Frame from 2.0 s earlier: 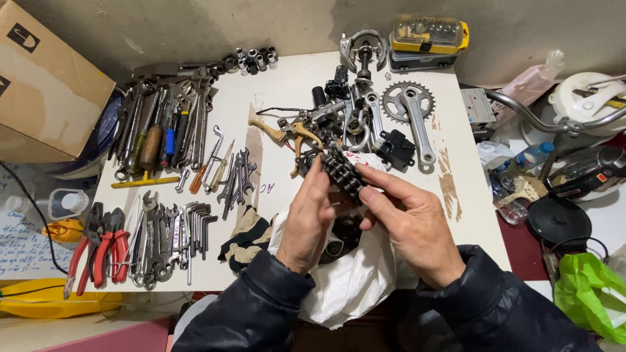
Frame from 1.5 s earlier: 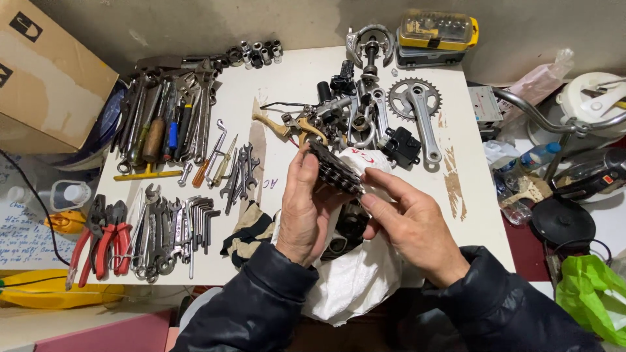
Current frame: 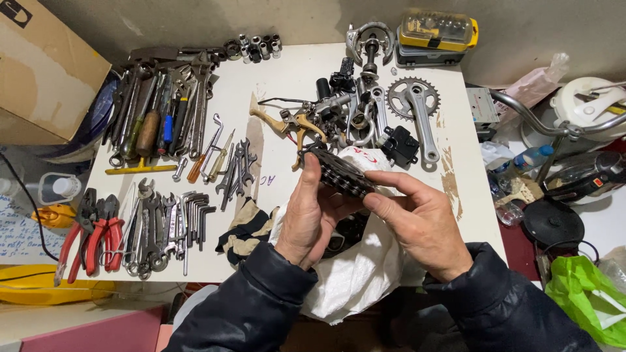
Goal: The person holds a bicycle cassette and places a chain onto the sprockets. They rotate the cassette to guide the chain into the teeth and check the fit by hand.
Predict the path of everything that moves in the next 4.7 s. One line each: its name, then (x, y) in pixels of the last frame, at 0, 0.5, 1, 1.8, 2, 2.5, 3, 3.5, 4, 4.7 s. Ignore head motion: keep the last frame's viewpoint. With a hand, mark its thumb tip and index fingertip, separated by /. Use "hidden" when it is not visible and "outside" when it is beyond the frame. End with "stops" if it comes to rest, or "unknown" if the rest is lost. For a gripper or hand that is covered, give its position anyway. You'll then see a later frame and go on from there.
dark bicycle cassette: (340, 174) (327, 169) (313, 161) (334, 172) (337, 170) (316, 160) (314, 161) (326, 172) (337, 171) (337, 173)
dark bicycle chain: (345, 183) (346, 183) (348, 191) (341, 185) (344, 185) (347, 189) (356, 205) (347, 191) (346, 185) (347, 183)
left hand: (309, 154)/(342, 163) (319, 156)/(301, 141) (313, 156)/(283, 135) (300, 162)/(313, 140) (308, 168)/(315, 136) (304, 162)/(295, 126) (309, 167)/(294, 126) (312, 161)/(309, 134) (303, 161)/(315, 143) (305, 156)/(327, 153)
right hand: (366, 194)/(364, 168) (369, 199)/(358, 182) (379, 213)/(360, 198) (369, 204)/(359, 171) (370, 202)/(360, 169) (372, 214)/(353, 185) (387, 234)/(365, 215) (368, 218)/(354, 181) (373, 205)/(363, 172) (371, 204)/(361, 172)

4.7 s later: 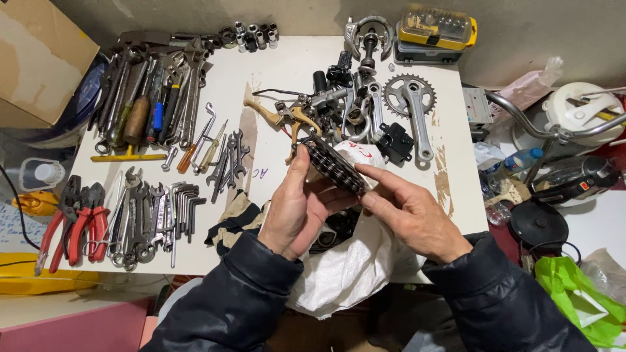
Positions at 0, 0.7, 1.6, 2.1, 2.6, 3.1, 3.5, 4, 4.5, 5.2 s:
dark bicycle cassette: (334, 167) (343, 175) (356, 184) (350, 171) (346, 155) (335, 153) (346, 158) (342, 167) (318, 156) (332, 164)
dark bicycle chain: (342, 177) (351, 181) (372, 176) (371, 160) (368, 143) (356, 146) (365, 160) (360, 176) (336, 169) (344, 170)
left hand: (301, 149)/(323, 146) (307, 153)/(355, 176) (363, 197)/(352, 155) (343, 178)/(328, 142) (323, 156)/(319, 128) (313, 155)/(318, 137) (320, 153)/(334, 138) (347, 171)/(319, 128) (319, 163)/(301, 122) (311, 153)/(322, 153)
right hand: (366, 199)/(357, 166) (374, 198)/(359, 172) (397, 188)/(378, 164) (398, 185)/(378, 164) (394, 160)/(367, 138) (378, 165)/(352, 146) (356, 183)/(376, 130) (360, 190)/(367, 138) (360, 190)/(355, 156) (365, 185)/(353, 159)

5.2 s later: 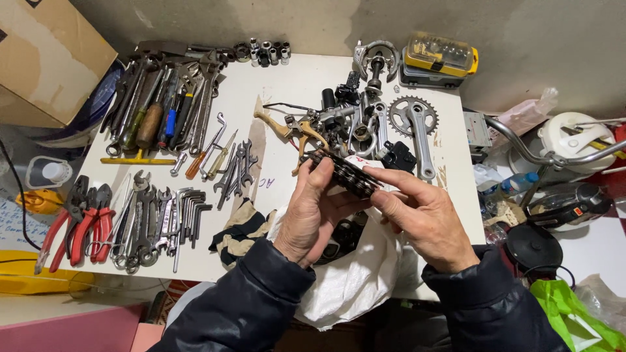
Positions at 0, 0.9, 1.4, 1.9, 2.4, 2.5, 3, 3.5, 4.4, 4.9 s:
dark bicycle cassette: (345, 174) (343, 173) (347, 176) (339, 177) (343, 182) (341, 179) (340, 184) (344, 183) (326, 170) (313, 167)
dark bicycle chain: (356, 181) (358, 181) (358, 181) (354, 184) (350, 185) (349, 183) (348, 188) (352, 186) (355, 181) (377, 177)
left hand: (328, 163)/(336, 164) (337, 164)/(331, 147) (336, 162)/(337, 159) (343, 162)/(323, 145) (317, 152)/(331, 167) (311, 148)/(337, 168) (306, 155)/(353, 176) (323, 161)/(339, 170) (292, 143)/(316, 160) (317, 156)/(302, 150)
right hand: (376, 195)/(364, 171) (376, 195)/(364, 166) (372, 191)/(363, 174) (370, 197)/(363, 174) (369, 193)/(357, 173) (370, 194)/(360, 171) (370, 196)/(358, 175) (367, 196)/(357, 173) (377, 201)/(372, 185) (421, 179)/(422, 172)

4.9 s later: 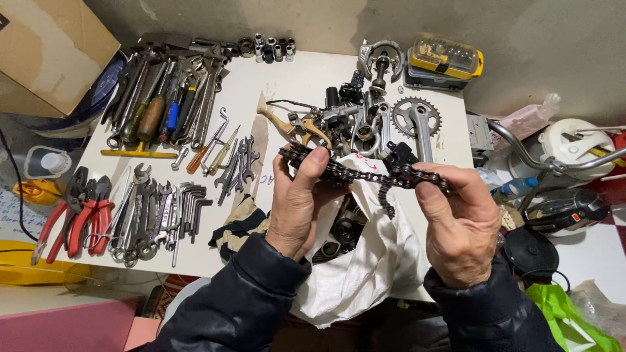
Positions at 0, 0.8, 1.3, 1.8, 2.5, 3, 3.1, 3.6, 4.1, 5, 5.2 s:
dark bicycle cassette: (316, 166) (303, 163) (295, 162) (285, 160) (299, 173) (289, 164) (290, 164) (295, 167) (278, 158) (288, 163) (305, 172)
dark bicycle chain: (380, 179) (356, 193) (366, 180) (366, 187) (374, 200) (364, 193) (358, 192) (361, 204) (359, 203) (353, 207) (339, 190)
left hand: (320, 156)/(305, 149) (334, 167)/(297, 135) (322, 162)/(286, 139) (301, 155)/(276, 134) (316, 159)/(290, 151) (300, 146)/(277, 143) (305, 150)/(275, 143) (312, 161)/(279, 145) (293, 143)/(266, 140) (303, 150)/(280, 141) (326, 164)/(301, 146)
right hand: (425, 182)/(426, 175) (378, 211)/(374, 186) (414, 183)/(415, 173) (427, 195)/(437, 165) (456, 181)/(453, 169) (424, 203)/(430, 191) (413, 205)/(418, 193) (409, 200)/(401, 188) (453, 197)/(457, 178) (408, 202)/(410, 183) (353, 202)/(354, 162)

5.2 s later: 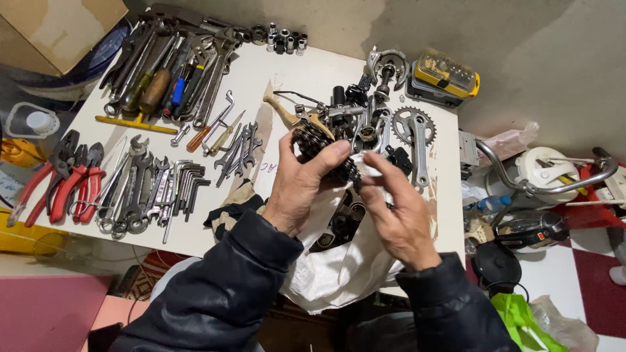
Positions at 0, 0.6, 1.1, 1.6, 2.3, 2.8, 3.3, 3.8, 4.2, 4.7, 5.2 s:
dark bicycle cassette: (324, 154) (332, 160) (342, 170) (345, 170) (357, 166) (361, 163) (363, 177) (356, 185) (352, 180) (353, 179) (357, 174)
dark bicycle chain: (352, 175) (352, 172) (355, 172) (358, 172) (377, 162) (387, 158) (393, 160) (391, 170) (386, 173) (384, 179) (388, 195)
left hand: (351, 145)/(318, 131) (351, 140)/(326, 137) (338, 138)/(346, 156) (327, 133)/(360, 166) (325, 138)/(348, 165) (355, 156)/(345, 161) (371, 174)/(355, 167) (363, 189)/(346, 173) (355, 176)/(342, 165) (354, 173)/(343, 165) (359, 162)/(346, 162)
right hand: (365, 187)/(367, 151) (366, 183)/(360, 163) (371, 181)/(363, 165) (376, 178)/(365, 161) (399, 164)/(382, 154) (408, 168)/(390, 160) (420, 165)/(404, 169) (430, 174)/(421, 175) (407, 193)/(397, 194) (396, 194)/(382, 208) (393, 187)/(384, 190)

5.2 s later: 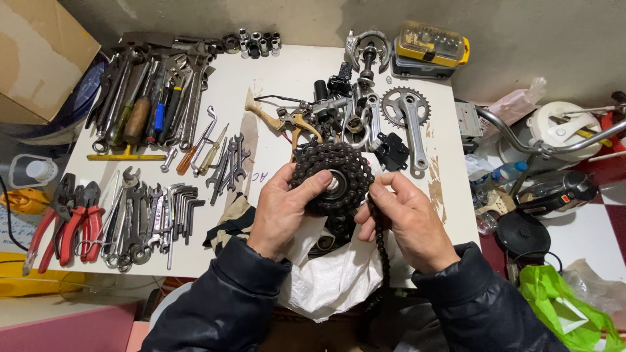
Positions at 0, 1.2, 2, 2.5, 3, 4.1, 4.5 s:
dark bicycle cassette: (332, 179) (343, 177) (345, 195) (341, 185) (331, 177) (325, 192) (321, 193)
dark bicycle chain: (370, 196) (371, 186) (374, 209) (370, 188) (363, 197) (342, 210) (336, 208)
left hand: (330, 168)/(320, 168) (331, 164)/(332, 176) (340, 175)/(332, 167) (327, 165)/(325, 159) (311, 161)/(319, 156) (327, 173)/(316, 159) (316, 168)/(312, 152)
right hand: (375, 185)/(368, 189) (375, 186)/(370, 164) (367, 188)/(363, 166) (371, 194)/(376, 161) (371, 188)/(358, 168) (345, 215)/(340, 195) (344, 220)/(342, 198)

